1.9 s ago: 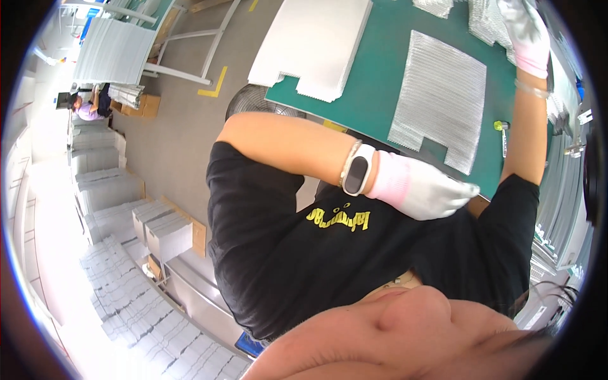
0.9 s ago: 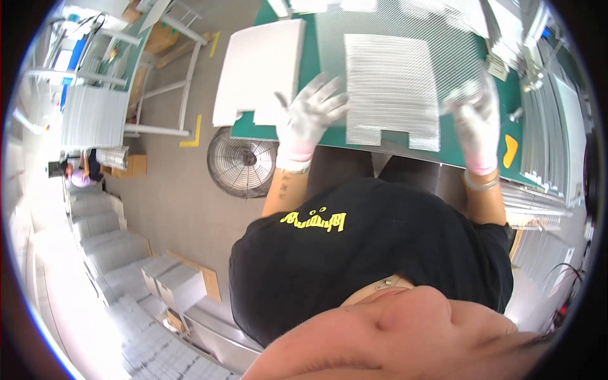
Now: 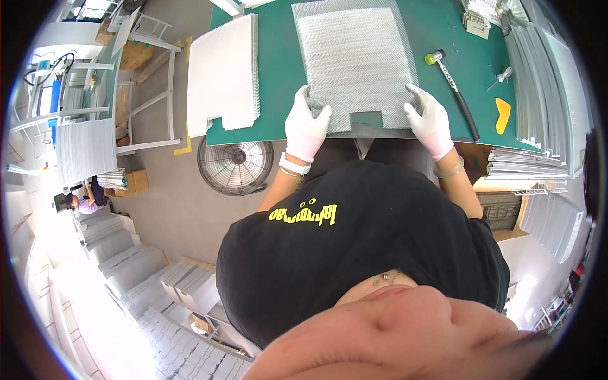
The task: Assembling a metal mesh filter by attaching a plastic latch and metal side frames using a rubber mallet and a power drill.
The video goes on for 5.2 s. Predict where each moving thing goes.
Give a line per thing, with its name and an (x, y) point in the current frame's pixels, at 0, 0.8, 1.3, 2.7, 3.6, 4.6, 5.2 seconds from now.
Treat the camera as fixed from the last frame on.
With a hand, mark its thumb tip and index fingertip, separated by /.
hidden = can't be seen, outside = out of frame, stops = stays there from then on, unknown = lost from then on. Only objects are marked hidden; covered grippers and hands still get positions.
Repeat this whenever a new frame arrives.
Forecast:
flat notched metal mesh sheet: hidden hidden hidden (358, 60) (353, 68) (359, 77) (359, 82)
grey-green plastic latch: hidden hidden hidden hidden hidden (392, 155) (365, 145)
left hand: (330, 110)/(308, 88) (326, 112)/(302, 88) (326, 102)/(314, 74) (341, 102)/(314, 71) (340, 105)/(315, 75) (340, 138)/(349, 138) (358, 140)/(365, 144)
right hand: (408, 105)/(408, 85) (406, 109)/(409, 86) outside (406, 102)/(422, 67) (403, 105)/(408, 82) (399, 157)/(404, 151) (378, 142)/(374, 140)

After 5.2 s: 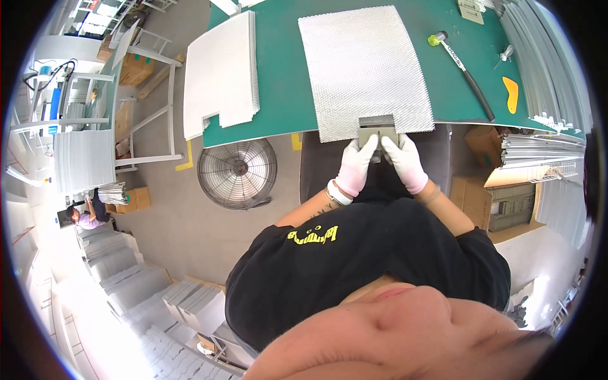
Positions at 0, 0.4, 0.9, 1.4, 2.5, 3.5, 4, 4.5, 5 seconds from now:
flat notched metal mesh sheet: (365, 71) (365, 71) (365, 69) (373, 95) (376, 81) (368, 39) (368, 39) (368, 39) (357, 60)
grey-green plastic latch: (377, 137) (380, 137) (390, 131) (420, 148) (401, 133) (378, 75) (378, 75) (378, 75) (341, 106)
bendable metal frame strip: hidden hidden hidden hidden hidden (495, 157) (393, 146) (427, 197) (421, 190)
left hand: (369, 133)/(377, 138) (366, 134)/(378, 136) (389, 103)/(398, 76) (407, 138)/(414, 108) (389, 120)/(402, 95) (423, 170)/(430, 161) (212, 127)/(235, 120) (330, 163)/(338, 166) (376, 125)/(389, 122)
right hand: (390, 134)/(386, 134) (403, 129)/(397, 135) (404, 129)/(390, 129) (420, 139)/(414, 136) (393, 154)/(388, 146) (443, 162)/(435, 157) (539, 171)/(530, 156) (461, 53)/(451, 53) (408, 118)/(404, 118)

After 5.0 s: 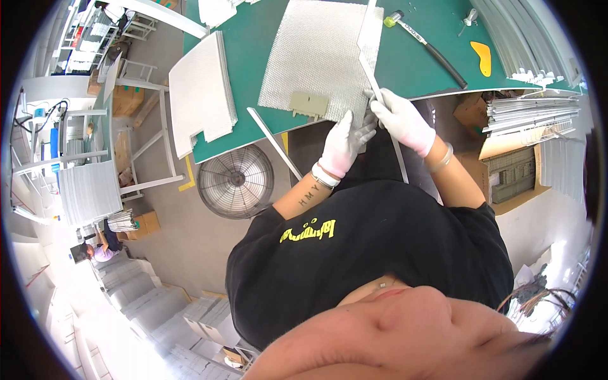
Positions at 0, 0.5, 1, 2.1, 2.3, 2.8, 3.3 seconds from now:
flat notched metal mesh sheet: (321, 57) (309, 44) (313, 36) (317, 41) (317, 41) (327, 32) (237, 7)
grey-green plastic latch: (310, 104) (316, 78) (320, 69) (326, 77) (326, 77) (348, 82) (287, 84)
bendable metal frame strip: (403, 171) (403, 169) (406, 172) (423, 177) (421, 180) (421, 181) (371, 145)
left hand: (349, 115)/(364, 111) (359, 60)/(367, 60) (367, 57)/(372, 51) (364, 87)/(372, 76) (277, 92)/(276, 80) (285, 108)/(249, 83) (203, 130)/(203, 118)
right hand: (376, 102)/(374, 104) (387, 99)/(385, 74) (391, 95)/(389, 73) (370, 54)/(371, 55) (371, 62)/(372, 61) (405, 68)/(403, 65) (372, 27)/(393, 29)

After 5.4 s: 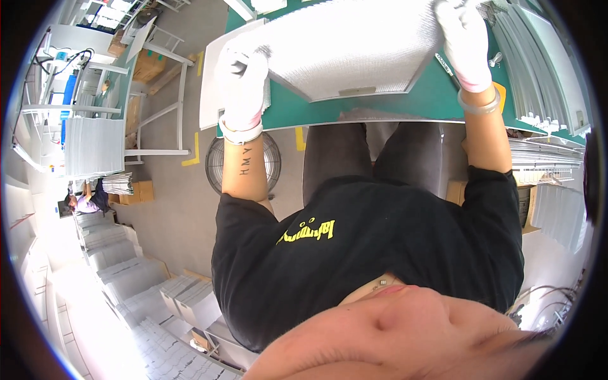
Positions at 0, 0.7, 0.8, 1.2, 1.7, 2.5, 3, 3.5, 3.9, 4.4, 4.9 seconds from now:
flat notched metal mesh sheet: (351, 49) (372, 164) (371, 163) (372, 173) (371, 70) (377, 149) (373, 118) (347, 32) (346, 34) (348, 37) (343, 34)
grey-green plastic latch: (357, 92) (361, 96) (360, 94) hidden hidden (359, 88) (353, 69) (345, 63) (348, 73) (350, 73) (342, 73)
bendable metal frame strip: (385, 93) (387, 87) (386, 86) (407, 90) (452, 57) (384, 77) (377, 61) (373, 60) (377, 71) (380, 72) (373, 71)
left hand: (269, 55)/(268, 40) (308, 110)/(326, 102) (311, 108)/(325, 101) (390, 115)/(403, 102) (276, 97)/(287, 78) (328, 123)/(342, 103) (308, 156)/(327, 143) (271, 37)/(265, 28) (278, 24)/(269, 20) (270, 27)/(262, 17) (270, 12)/(243, 7)
right hand: (439, 7)/(438, 8) (454, 212)/(465, 196) (453, 216)/(466, 198) (453, 214)/(461, 196) (459, 62)/(451, 49) (466, 179)/(461, 159) (464, 146)/(463, 130) (432, 2)/outside outside (367, 0)/outside outside

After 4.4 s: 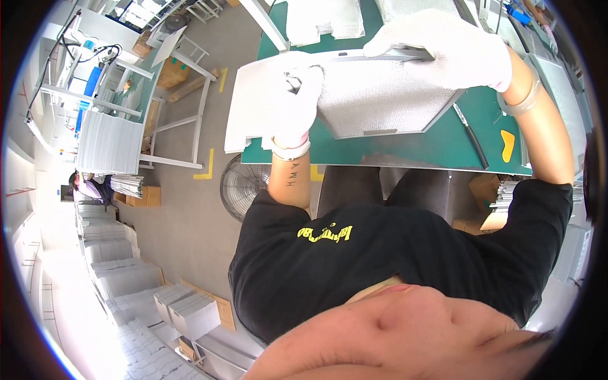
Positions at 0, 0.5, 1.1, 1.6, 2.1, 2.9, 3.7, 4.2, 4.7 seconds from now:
flat notched metal mesh sheet: (380, 93) (375, 90) (368, 91) (363, 98) (364, 99) (364, 103) (363, 98) (389, 83) (377, 79)
bendable metal frame strip: (406, 132) (400, 132) (399, 134) (393, 131) (393, 131) (395, 133) (398, 132) (411, 136) (425, 122)
rubber mallet with black handle: (467, 128) (467, 128) (467, 128) (467, 128) (467, 128) (467, 128) (467, 128) (467, 128) (496, 141)
left hand: (309, 73)/(303, 61) (311, 59)/(286, 50) (300, 63)/(284, 49) (306, 75)/(289, 61) (305, 71)/(290, 60) (300, 74)/(296, 62) (301, 76)/(293, 62) (307, 51)/(292, 32) (441, 92)/(455, 81)
right hand: (404, 66)/(379, 49) (391, 62)/(353, 42) (377, 50)/(340, 30) (354, 71)/(314, 51) (356, 83)/(318, 57) (353, 74)/(344, 55) (378, 60)/(363, 48) (475, 123)/(476, 109) (488, 149)/(484, 143)

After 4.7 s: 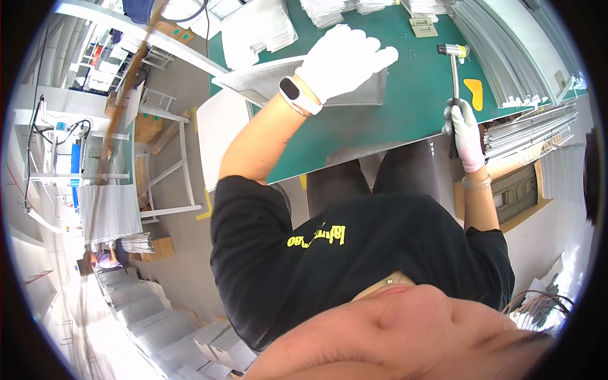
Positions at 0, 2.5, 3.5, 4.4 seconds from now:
flat notched metal mesh sheet: (309, 81) (297, 73) (288, 90) (335, 150)
grey-green plastic latch: hidden (260, 79) (257, 84) (290, 123)
bendable metal frame strip: (371, 104) (266, 93) (265, 97) (299, 97)
rubber mallet with black handle: (455, 95) (428, 85) stops
power drill with screw feeder: hidden (363, 19) (345, 41) (373, 50)
left hand: (378, 68)/(388, 52) (399, 54)/(395, 50) (388, 60)/(384, 59) (325, 168)/(304, 132)
right hand: (454, 105)/(448, 101) outside outside outside

